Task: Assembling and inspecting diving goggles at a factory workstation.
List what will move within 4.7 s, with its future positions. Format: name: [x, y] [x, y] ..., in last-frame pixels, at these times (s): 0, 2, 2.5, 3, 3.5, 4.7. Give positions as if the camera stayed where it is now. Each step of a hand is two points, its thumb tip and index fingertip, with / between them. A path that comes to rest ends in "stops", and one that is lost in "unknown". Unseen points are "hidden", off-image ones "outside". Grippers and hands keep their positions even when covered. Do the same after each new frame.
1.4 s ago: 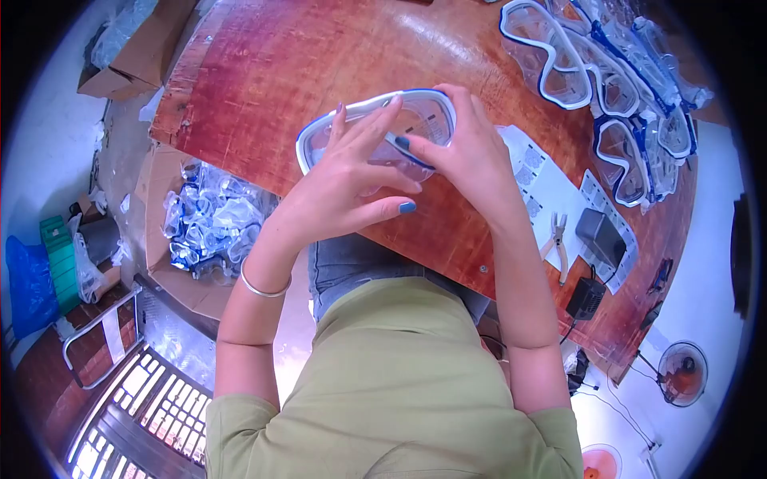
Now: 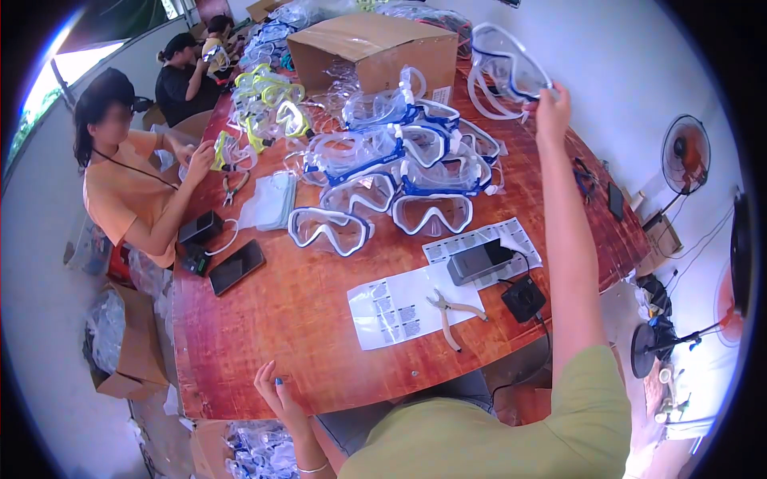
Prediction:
blue and white diving goggles: hidden hidden hidden hidden [177, 356] [277, 263]
left hand: [275, 385]/[268, 367] [228, 449]/[223, 452] [72, 372]/[47, 347] [107, 369]/[93, 348] [108, 423]/[133, 434] [227, 352]/[280, 314]
right hand: [536, 90]/[539, 84] [244, 401]/[233, 405] [247, 407]/[235, 408] [231, 411]/[225, 410] [222, 299]/[205, 329] [325, 279]/[317, 277]

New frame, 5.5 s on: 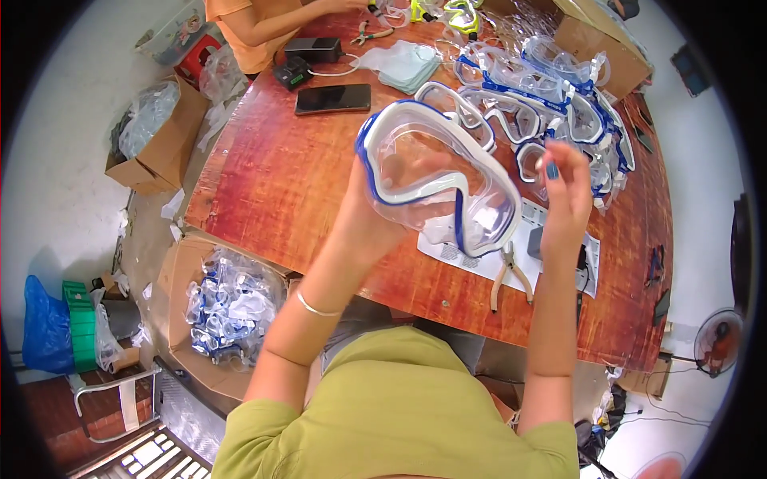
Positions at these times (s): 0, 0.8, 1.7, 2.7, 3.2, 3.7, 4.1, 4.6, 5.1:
blue and white diving goggles: [437, 177] [454, 196] [412, 198] [436, 197] [438, 201] [434, 206] [434, 205] [441, 196] [442, 192]
left hand: [351, 145]/[409, 137] [448, 178]/[462, 181] [321, 221]/[364, 173] [361, 196]/[346, 211] [362, 191]/[345, 220] [360, 192]/[354, 220] [361, 190]/[354, 222] [375, 208]/[344, 221] [383, 220]/[352, 227]
right hand: [543, 170]/[543, 142] [462, 189]/[477, 146] [486, 204]/[482, 207] [526, 211]/[525, 209] [534, 203]/[529, 209] [531, 204]/[527, 211] [533, 202]/[527, 206] [522, 202]/[524, 207] [521, 204]/[521, 198]

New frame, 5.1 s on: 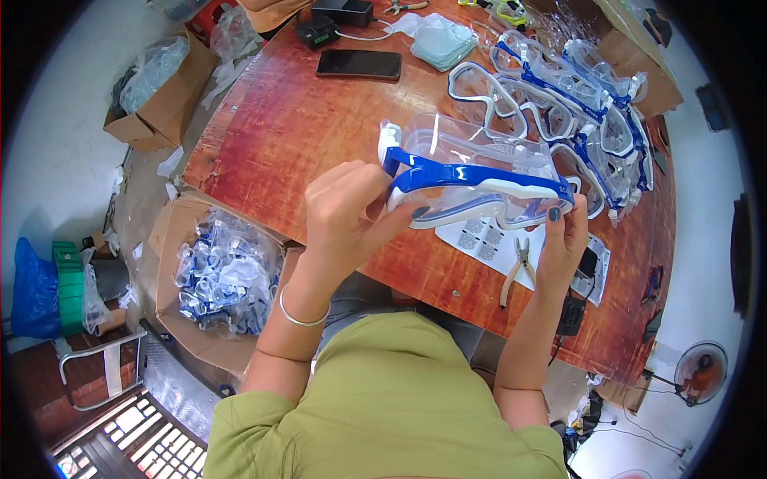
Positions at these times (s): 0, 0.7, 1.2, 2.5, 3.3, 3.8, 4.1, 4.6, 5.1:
blue and white diving goggles: [477, 182] [460, 193] [441, 171] [422, 197] [418, 196] [412, 192] [410, 192] [418, 200] [407, 193]
pliers with beige handles: [521, 266] [521, 266] [521, 266] [558, 268] [435, 251] [427, 243] stops
left hand: [414, 202]/[382, 205] [389, 163]/[384, 196] [367, 155]/[333, 159] [419, 187]/[406, 189] [415, 191]/[407, 178] [410, 184]/[399, 170] [413, 185]/[390, 180] [417, 195]/[398, 182] [394, 182]/[383, 171]
right hand: [550, 207]/[549, 200] [534, 191]/[527, 204] [528, 173]/[522, 180] [556, 304]/[535, 292] [456, 294]/[436, 247] [453, 285]/[427, 244] [450, 285]/[425, 253] [458, 298]/[426, 248] [456, 301]/[428, 251]

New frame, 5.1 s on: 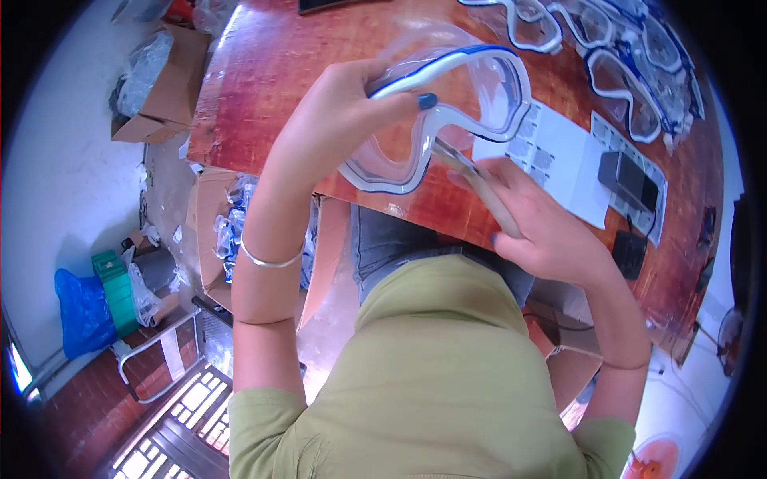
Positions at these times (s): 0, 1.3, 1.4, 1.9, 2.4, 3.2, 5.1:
blue and white diving goggles: [436, 114] [460, 96] [457, 92] [435, 124] [411, 136] [423, 107] [423, 107]
pliers with beige handles: [472, 177] [503, 170] [499, 172] [590, 215] [580, 210] [590, 208] [565, 158]
left hand: [417, 103]/[402, 92] [417, 118]/[410, 101] [413, 117]/[405, 101] [388, 157]/[372, 105] [375, 180]/[333, 134] [394, 162]/[334, 133] [388, 143]/[366, 105]
right hand: [510, 243]/[471, 182] [510, 252]/[473, 199] [503, 254]/[474, 200] [580, 246]/[589, 227] [573, 234]/[584, 226] [584, 228]/[590, 218] [611, 217]/[593, 172]

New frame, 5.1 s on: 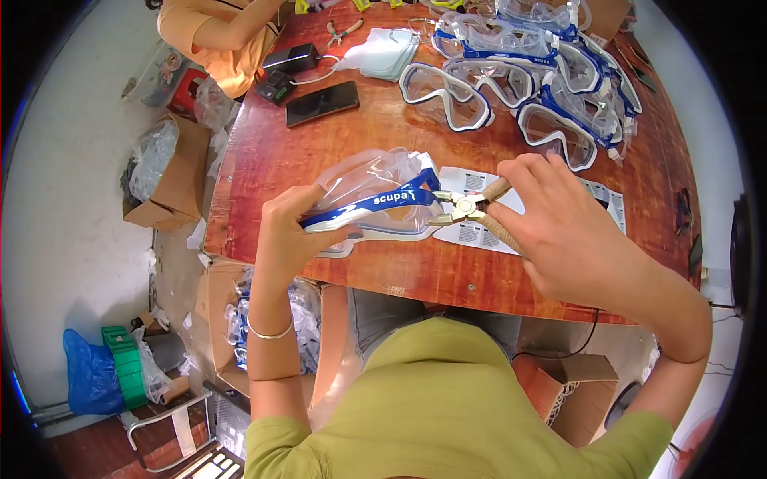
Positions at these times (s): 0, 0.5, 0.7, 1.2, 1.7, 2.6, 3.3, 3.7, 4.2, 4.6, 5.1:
blue and white diving goggles: [369, 201] [378, 203] [375, 197] [382, 197] [327, 124] [361, 118] [376, 198] [386, 217] [401, 223] [403, 224] [408, 226]
pliers with beige handles: [478, 210] [475, 211] [478, 201] [475, 198] [350, 292] [408, 238] [544, 239] stops
left hand: [349, 234]/[327, 207] [353, 231]/[335, 203] [354, 228]/[332, 202] [362, 224]/[345, 197] [284, 125]/[303, 130] [371, 157]/[365, 159] [323, 218]/[330, 196] [366, 222]/[373, 207] [374, 226]/[374, 192] [379, 229]/[376, 195] [383, 229]/[382, 192]
right hand: [537, 241]/[506, 211] [527, 245]/[503, 219] [534, 232]/[506, 202] [530, 228]/[506, 203] [512, 322]/[440, 277] [467, 291]/[414, 243] [545, 263]/[554, 252] [504, 230]/[507, 217] [509, 234]/[514, 225] [512, 236]/[517, 225] [516, 238]/[521, 227]

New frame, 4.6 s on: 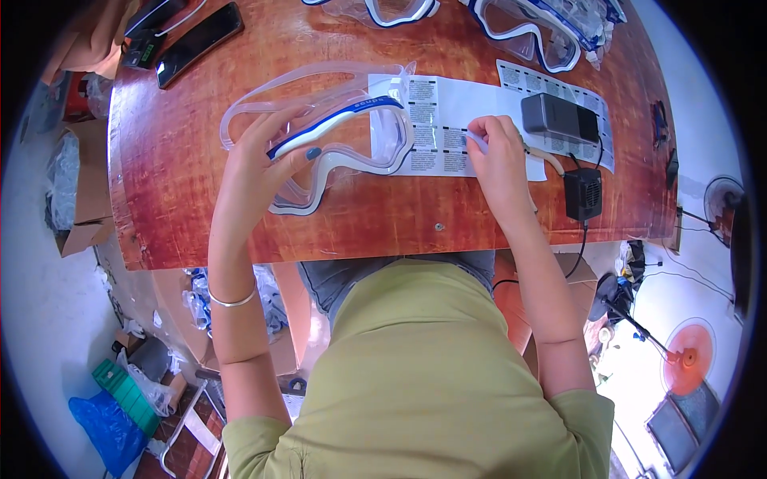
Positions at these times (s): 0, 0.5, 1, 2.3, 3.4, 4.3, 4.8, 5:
blue and white diving goggles: [340, 144] [346, 144] [351, 143] [359, 141] [359, 142] [363, 142] [353, 142] [353, 142]
left hand: [311, 155]/[301, 115] [316, 155]/[307, 111] [321, 152]/[314, 108] [331, 149]/[321, 102] [332, 150]/[323, 105] [334, 147]/[326, 102] [338, 150]/[348, 101] [420, 219]/[443, 188]
right hand: [472, 140]/[478, 128] [477, 142]/[483, 130] [483, 143]/[489, 131] [492, 136]/[496, 127] [487, 142]/[493, 131] [493, 136]/[497, 131] [490, 137]/[492, 134] [484, 135]/[487, 131]

